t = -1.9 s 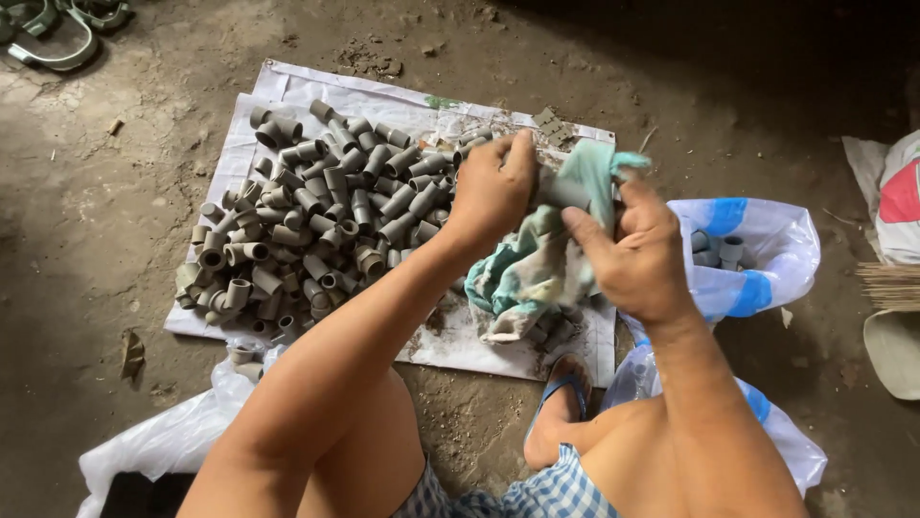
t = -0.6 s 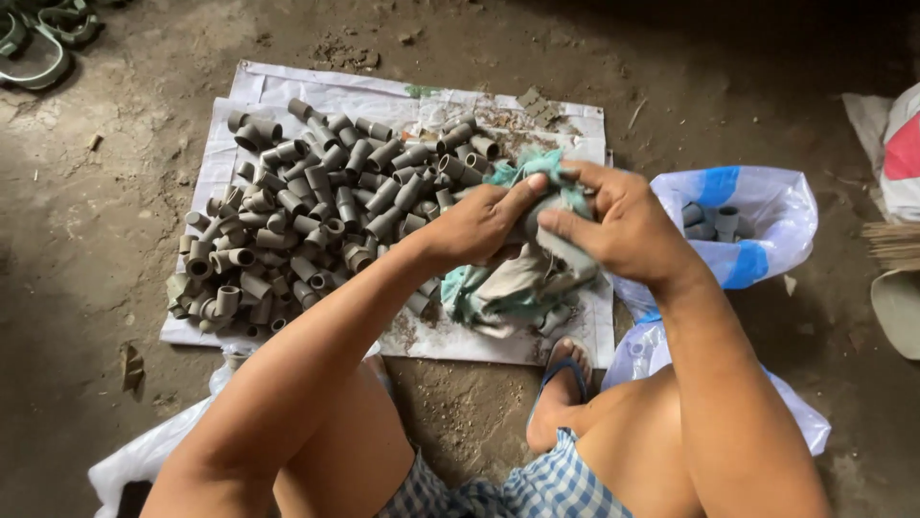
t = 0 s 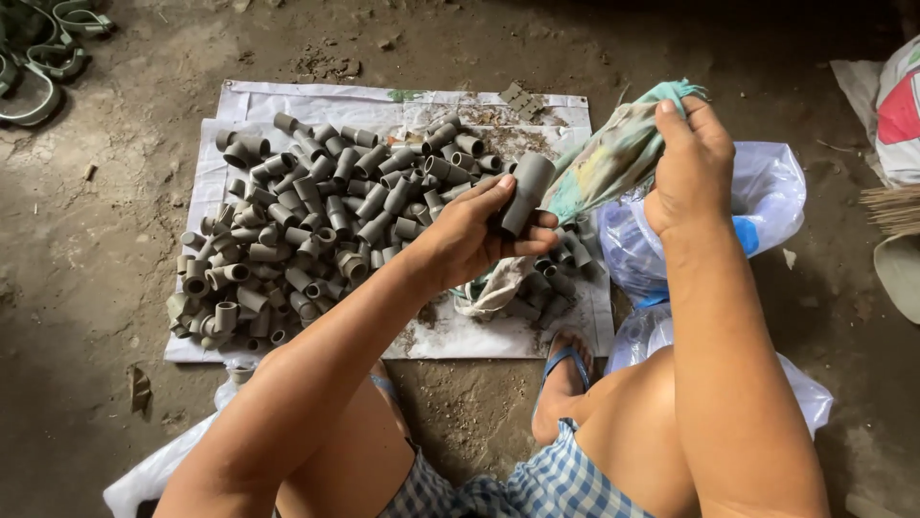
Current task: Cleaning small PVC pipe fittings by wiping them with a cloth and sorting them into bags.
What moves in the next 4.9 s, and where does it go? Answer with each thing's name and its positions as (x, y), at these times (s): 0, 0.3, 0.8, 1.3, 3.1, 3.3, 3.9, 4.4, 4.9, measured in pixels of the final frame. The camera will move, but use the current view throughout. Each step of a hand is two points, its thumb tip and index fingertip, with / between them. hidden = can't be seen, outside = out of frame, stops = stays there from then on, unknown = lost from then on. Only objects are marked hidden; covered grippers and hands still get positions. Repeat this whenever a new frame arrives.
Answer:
teal and white rag: (597, 170) (621, 168) (578, 128) (627, 148) hidden (670, 173) (546, 212) (534, 221) (518, 218)
gray PVC reducer fitting: (523, 194) (543, 206) (620, 337) hidden hidden hidden hidden hidden hidden
gray PVC reducer fitting: hidden hidden hidden hidden hidden (412, 265) (532, 117) (534, 148) (510, 173)
left hand: (510, 181)/(528, 186) (538, 225)/(544, 183) (611, 352)/(616, 320) (690, 347)/(663, 328) (417, 265)/(414, 252) (428, 248)/(416, 251) (512, 102)/(534, 146) (512, 144)/(530, 179) (502, 143)/(505, 165)
right hand: (665, 103)/(660, 98) (694, 104)/(689, 100) (605, 118)/(581, 103) (672, 141)/(626, 104) unknown

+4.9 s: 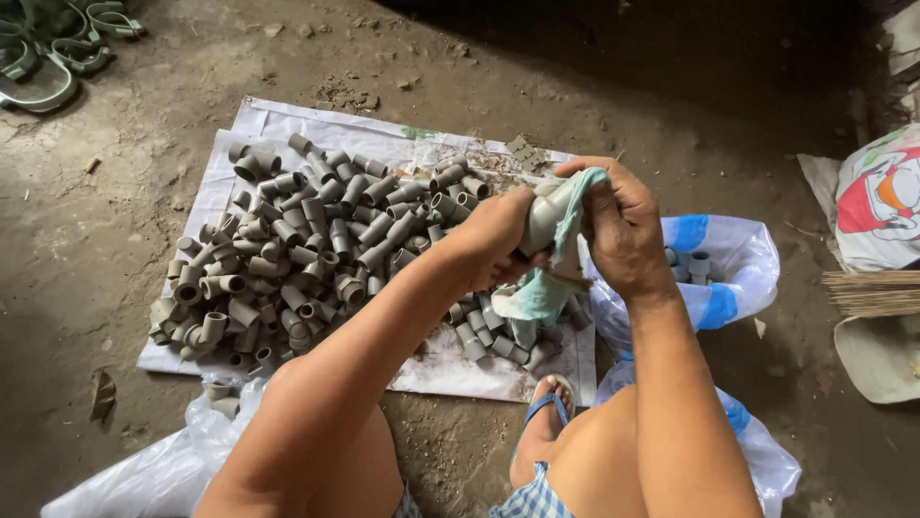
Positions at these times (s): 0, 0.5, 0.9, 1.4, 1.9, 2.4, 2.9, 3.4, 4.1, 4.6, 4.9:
teal and white rag: (553, 266) (540, 248) (532, 263) (529, 280) (547, 242) (550, 255) (538, 269) (565, 231) (509, 277) stops
gray PVC reducer fitting: (542, 223) (534, 200) (529, 167) (544, 207) (566, 193) (575, 197) (556, 216) (521, 175) (520, 217) (515, 224) (507, 235)
left hand: (534, 195)/(529, 214) (519, 165)/(516, 199) (507, 158)/(521, 192) (532, 183)/(543, 236) (540, 177)/(545, 223) (537, 175)/(546, 225) (546, 185)/(528, 197) (492, 137)/(503, 188) (515, 172)/(502, 200) (509, 182)/(491, 233) (518, 195)/(515, 251)
right hand: (598, 169)/(556, 166) (557, 180)/(548, 144) (536, 192)/(559, 144) (547, 219)/(551, 159) (561, 197)/(560, 155) (565, 208)/(582, 177) (591, 194)/(565, 183) (652, 183)/(647, 134) (532, 244)/(551, 162) (533, 239)/(553, 166) (524, 247)/(536, 168)

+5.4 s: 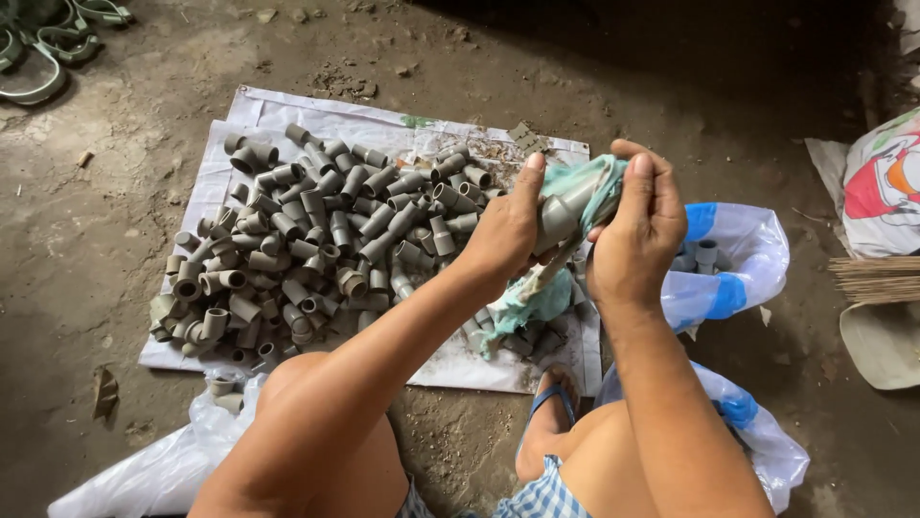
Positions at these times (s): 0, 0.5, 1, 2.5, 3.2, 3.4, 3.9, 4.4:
teal and white rag: (549, 266) (521, 281) (548, 242) (560, 238) (509, 308) (524, 290) (492, 288) (539, 252)
gray PVC reducer fitting: (563, 211) (549, 178) (522, 172) (513, 149) hidden hidden hidden (526, 212)
left hand: (540, 160)/(560, 230) (546, 144)/(579, 148) (516, 137)/(542, 141) (496, 122)/(496, 142) (558, 176)/(525, 195) (568, 210)/(549, 218) (510, 161)/(508, 191) (518, 155)/(505, 186)
right hand: (647, 159)/(622, 145) (529, 197)/(565, 134) (647, 158)/(662, 110) (627, 201)/(649, 116) (524, 235)/(572, 147) (540, 269)/(544, 196) (525, 252)/(534, 158) (611, 170)/(655, 117)

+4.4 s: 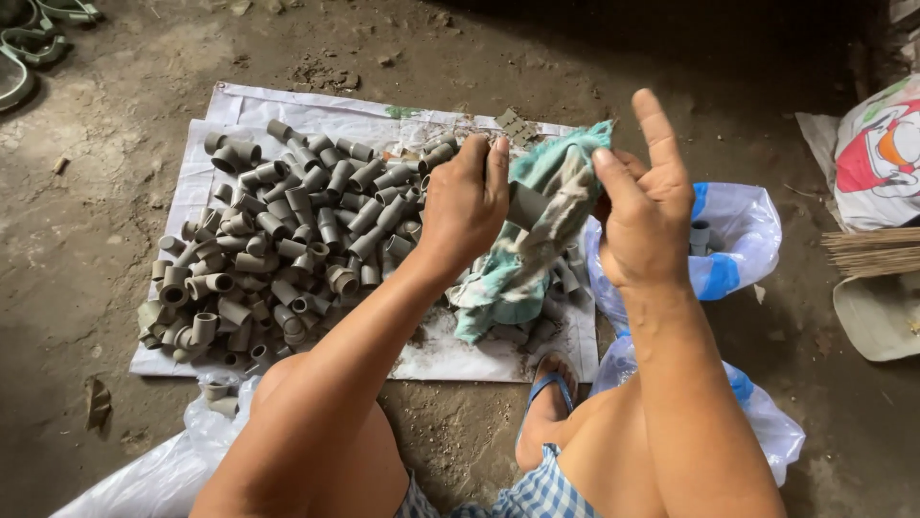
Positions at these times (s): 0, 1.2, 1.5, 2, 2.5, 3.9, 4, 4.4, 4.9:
teal and white rag: (529, 242) (568, 253) (553, 275) (527, 269) (501, 259) (500, 307) (498, 297) (557, 229) (505, 273)
gray PVC reducer fitting: (515, 201) (518, 247) (516, 250) (500, 193) hidden hidden hidden (473, 177) (512, 199)
left hand: (504, 143)/(492, 176) (545, 206)/(551, 164) (540, 205)/(536, 217) (530, 200)/(534, 193) (514, 158)/(513, 182) (523, 197)/(509, 219) (509, 186)/(509, 205) (456, 133)/(467, 161) (475, 133)/(467, 182)
right hand: (600, 155)/(643, 98) (631, 159)/(621, 118) (574, 214)/(587, 144) (567, 235)/(573, 228) (540, 245)/(527, 161) (513, 276)/(514, 202) (521, 251)/(510, 178) (610, 196)/(627, 127) (539, 243)/(566, 134)

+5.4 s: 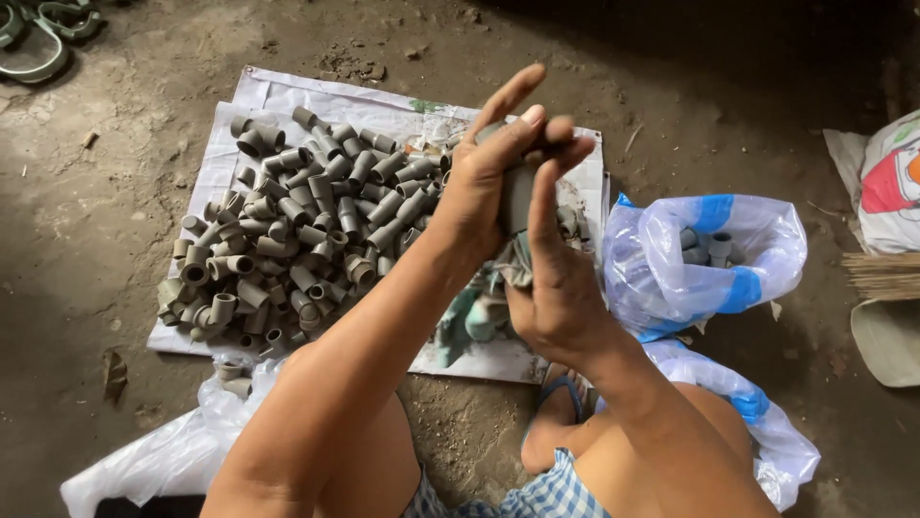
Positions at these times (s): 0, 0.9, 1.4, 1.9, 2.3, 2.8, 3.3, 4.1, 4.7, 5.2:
teal and white rag: (486, 295) (517, 272) (503, 293) (502, 298) (535, 231) (550, 274) (545, 274) (529, 182) (609, 200) (514, 300)
gray PVC reducer fitting: (516, 176) (543, 157) (526, 172) (518, 188) (519, 156) (438, 137) (516, 183) (423, 106) (416, 132) (510, 175)
left hand: (535, 116)/(539, 79) (531, 139)/(544, 106) (518, 136)/(547, 117) (525, 118)/(557, 81) (550, 112)/(558, 118) (470, 90)/(466, 119) (554, 215)/(538, 204) (473, 82)/(451, 117) (439, 96)/(444, 94) (535, 144)/(575, 106)
right hand: (500, 273)/(553, 168) (573, 222)/(611, 115) (546, 240)/(560, 150) (547, 264)/(556, 151) (547, 234)/(562, 138) (606, 204)/(586, 134) (553, 243)/(567, 153) (648, 187)/(625, 183) (740, 160)/(666, 133) (532, 277)/(517, 254)

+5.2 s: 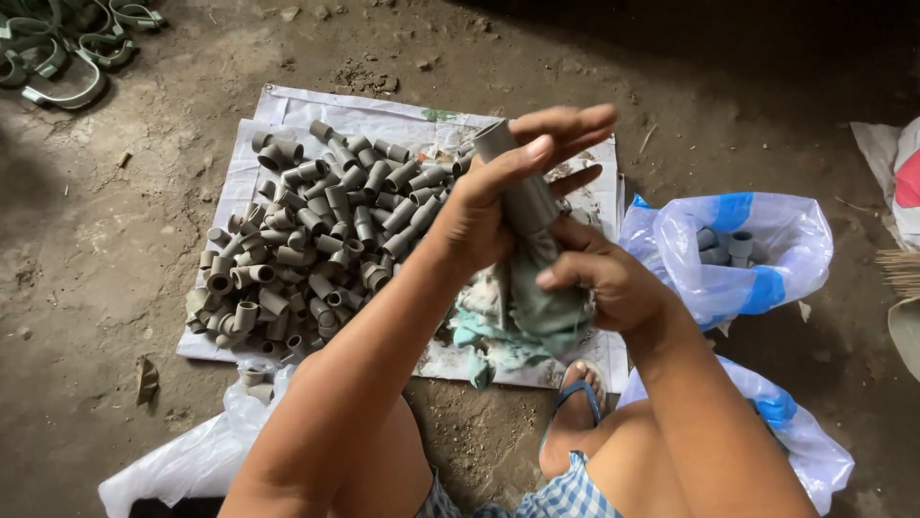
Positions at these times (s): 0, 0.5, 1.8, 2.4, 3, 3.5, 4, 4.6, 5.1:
teal and white rag: (525, 302) (543, 297) (520, 280) (508, 315) (576, 276) (544, 318) (566, 287) (574, 264) (550, 271)
gray PVC reducer fitting: (516, 178) (568, 144) (488, 165) (508, 199) (535, 192) (560, 263) (578, 211) (514, 165) (537, 177)
left hand: (540, 148)/(580, 109) (553, 155)/(570, 131) (479, 97)/(490, 134) (523, 141)/(526, 178) (549, 218)/(551, 184) (553, 259)/(570, 221) (587, 230)/(585, 183) (575, 169)/(542, 172) (573, 198)/(560, 165)
right hand: (542, 279)/(527, 256) (582, 217)/(585, 228) (566, 240)/(561, 234) (522, 264)/(515, 272) (613, 219)/(603, 206) (581, 287)/(591, 299) (619, 185)/(596, 221) (590, 191)/(609, 211) (566, 228)/(599, 216)

